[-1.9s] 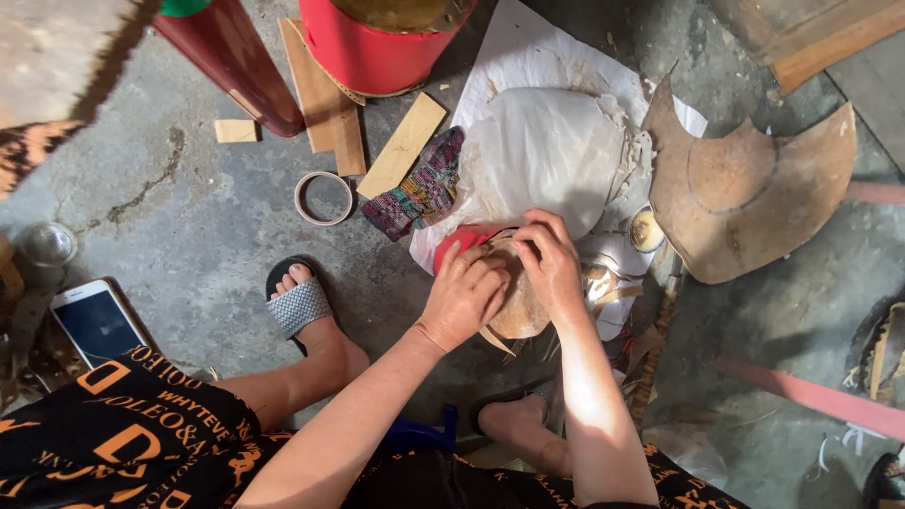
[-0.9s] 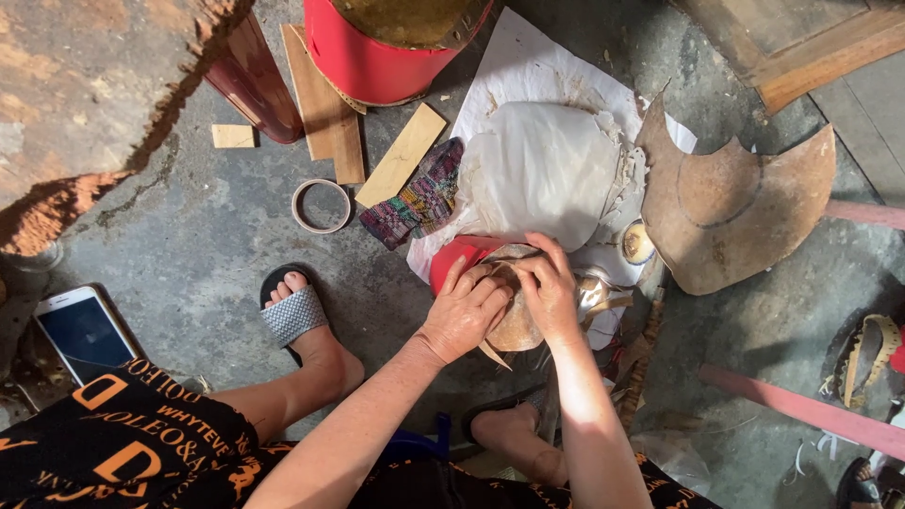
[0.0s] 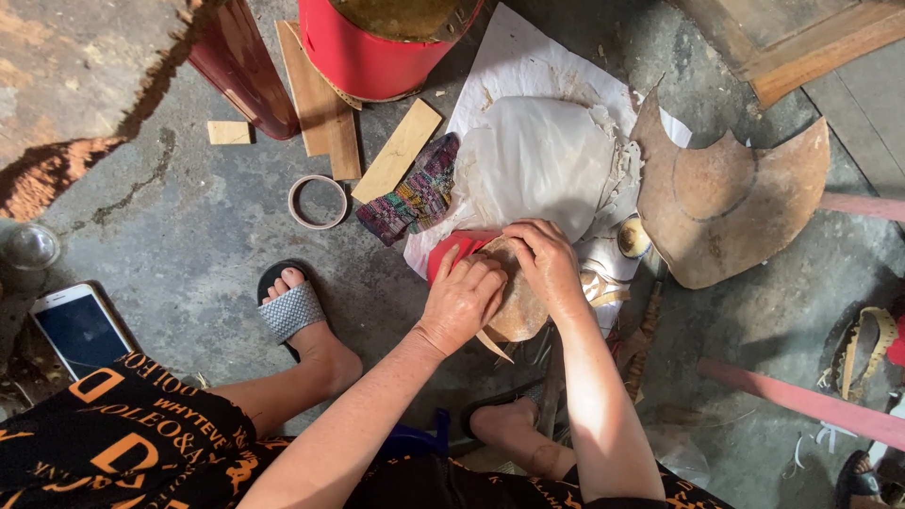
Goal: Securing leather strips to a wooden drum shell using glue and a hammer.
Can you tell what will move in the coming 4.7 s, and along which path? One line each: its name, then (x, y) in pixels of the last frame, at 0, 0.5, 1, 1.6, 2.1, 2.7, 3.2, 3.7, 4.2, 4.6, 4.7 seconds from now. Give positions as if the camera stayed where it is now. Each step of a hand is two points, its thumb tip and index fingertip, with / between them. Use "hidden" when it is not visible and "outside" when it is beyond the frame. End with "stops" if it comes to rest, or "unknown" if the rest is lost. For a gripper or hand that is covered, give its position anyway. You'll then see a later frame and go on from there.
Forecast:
curved leather strip: (486, 339) (501, 333) (517, 333) (509, 337) (511, 335) (514, 327) (510, 327) (505, 331) (509, 342) (533, 347) (537, 350)
left hand: (504, 284)/(501, 281) (489, 251)/(485, 250) (490, 249)/(487, 252) (487, 249)/(484, 251) (493, 247)/(489, 248) (495, 242)/(490, 247) (499, 244)/(495, 243) (499, 245)/(494, 243) (496, 246)/(491, 243) (489, 249)/(489, 247) (489, 249)/(488, 247)
right hand: (509, 239)/(503, 232) (512, 240)/(504, 231) (560, 244)/(545, 225) (536, 246)/(532, 232) (535, 245)/(532, 233) (530, 241)/(534, 227) (529, 241)/(532, 224) (555, 258)/(546, 232) (591, 277)/(600, 259) (579, 339)/(586, 335) (572, 329)/(577, 327)

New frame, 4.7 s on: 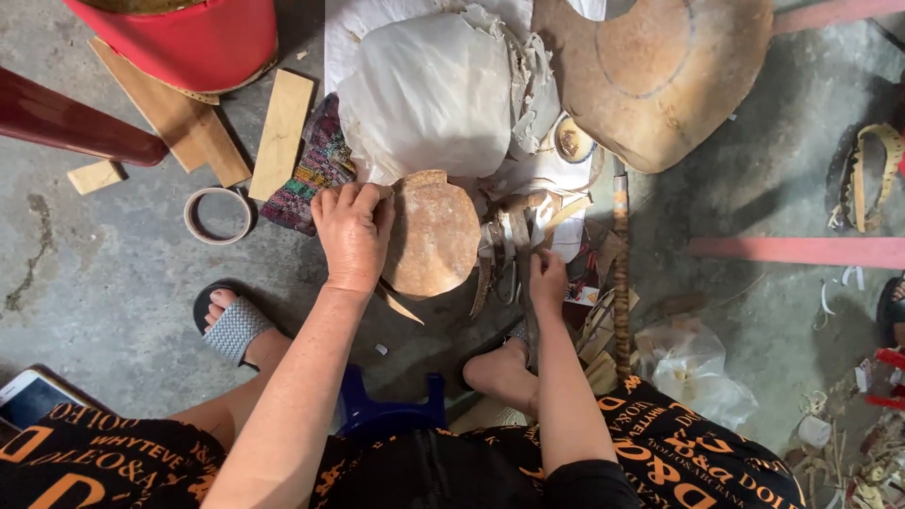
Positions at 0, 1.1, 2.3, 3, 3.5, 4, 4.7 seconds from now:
curved leather strip: (392, 300) (348, 317) (353, 312) (362, 280) (362, 280) (384, 276) (364, 266)
hammer: (526, 271) (402, 223) (475, 189) (521, 227) hidden hidden hidden
left hand: (389, 204)/(385, 202) (396, 200)/(388, 201) (393, 200)/(383, 198) (369, 189)/(368, 190) (328, 241)/(339, 243) (358, 263)/(365, 266) (345, 255)/(353, 260)
right hand: (535, 254)/(542, 250) (457, 248)/(466, 214) (488, 221)/(505, 194) (524, 252)/(538, 236) (509, 175)/(506, 165) (499, 184)/(471, 177) (453, 180)/(454, 171)

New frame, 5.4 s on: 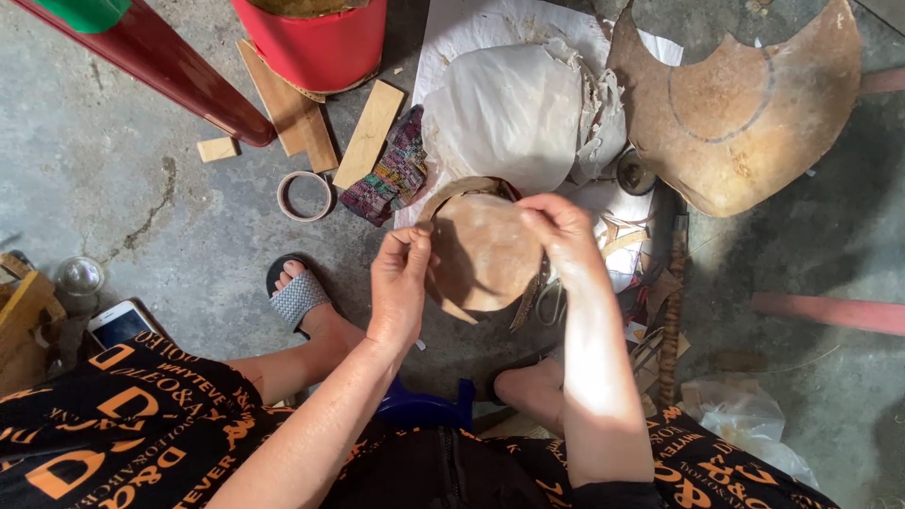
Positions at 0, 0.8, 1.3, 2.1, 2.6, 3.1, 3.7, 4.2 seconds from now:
round leather drumhead: (485, 252) (553, 278) (534, 262) stops
curved leather strip: (426, 226) (350, 202) (336, 214) stops
small red wooden drum shell: hidden (474, 235) (474, 235) (470, 236) (460, 235) stops
left hand: (419, 232)/(420, 241) (346, 230)/(345, 237) (404, 252)/(405, 252) (406, 233)/(412, 239) (400, 212)/(408, 218) (402, 216)/(405, 219) (406, 212)/(409, 215) (407, 183)/(412, 189)
right hand: (525, 208)/(523, 198) (595, 259)/(596, 255) (488, 211)/(509, 155) (495, 215)/(497, 188) (489, 239)/(504, 219) (460, 217)/(467, 166) (471, 215)/(486, 160) (476, 205)/(468, 176)

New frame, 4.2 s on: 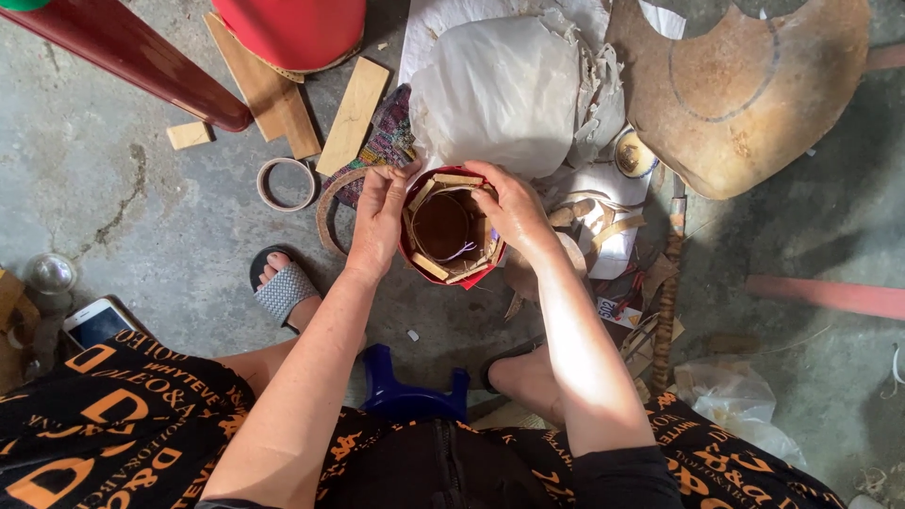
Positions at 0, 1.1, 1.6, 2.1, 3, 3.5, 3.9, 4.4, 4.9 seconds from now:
round leather drumhead: (552, 264) (630, 226) (444, 236) (434, 219) (458, 221) (451, 221) (449, 215) (424, 203) (447, 210)
left hand: (399, 174)/(405, 180) (333, 156)/(332, 161) (336, 157)/(335, 166) (406, 188)/(407, 188) (480, 243)/(477, 243) (474, 247)/(474, 243) (476, 248)/(476, 241) (480, 247)/(480, 238) (483, 245)/(480, 242)
right hand: (473, 195)/(464, 163) (685, 213)/(683, 198) (470, 177)/(461, 163) (483, 166)/(477, 154) (505, 229)/(508, 236) (501, 233)/(509, 233) (482, 202)/(482, 169) (470, 191)/(469, 180) (481, 183)/(477, 175)

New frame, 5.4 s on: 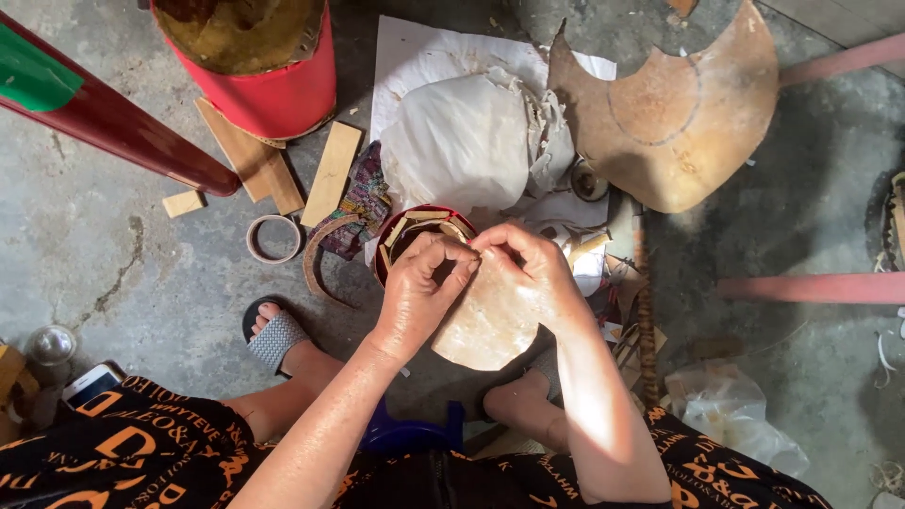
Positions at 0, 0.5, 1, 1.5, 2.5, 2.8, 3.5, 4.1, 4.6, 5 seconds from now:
round leather drumhead: (486, 311) (498, 330) (501, 333) (500, 349) (621, 351) (663, 272) (544, 289) (531, 289) stops
hammer: hidden hidden hidden hidden hidden hidden (555, 277) (573, 284) (564, 286) (552, 278)
left hand: (476, 262)/(474, 261) (491, 272)/(482, 251) (490, 268)/(490, 260) (504, 283)/(499, 273) (634, 292)/(630, 291) (663, 213)/(663, 217) (534, 255)/(531, 253) (528, 255)/(526, 253) (527, 250)/(527, 248) (520, 255)/(522, 250)
right hand: (483, 249)/(472, 241) (498, 259)/(498, 255) (504, 264)/(498, 263) (511, 285)/(505, 277) (651, 302)/(649, 291) (796, 265)/(796, 236) (563, 309)/(574, 281) (567, 315)/(578, 297) (556, 312)/(566, 299) (549, 306)/(558, 291)

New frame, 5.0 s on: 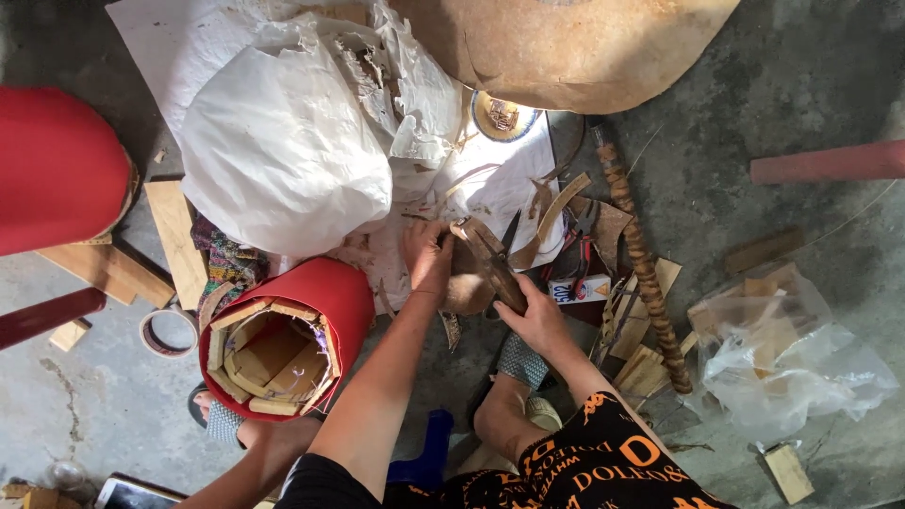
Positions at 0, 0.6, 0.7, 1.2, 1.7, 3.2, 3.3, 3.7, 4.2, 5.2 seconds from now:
round leather drumhead: (468, 276) (467, 279) (466, 279) (467, 274) (468, 273) outside outside outside outside outside
hammer: (491, 263) (487, 264) (485, 265) (498, 264) (546, 260) hidden hidden hidden hidden hidden
left hand: (452, 237)/(449, 232) (452, 237)/(448, 234) (452, 237)/(449, 234) (453, 236)/(449, 232) (455, 244)/(431, 234) (281, 489)/(284, 458) outside/(256, 482) outside outside/(236, 494) outside/(310, 496)
right hand: (492, 305)/(504, 275) (492, 303)/(506, 274) (490, 304)/(504, 274) (497, 303)/(516, 276) (542, 294)/(563, 270) unknown

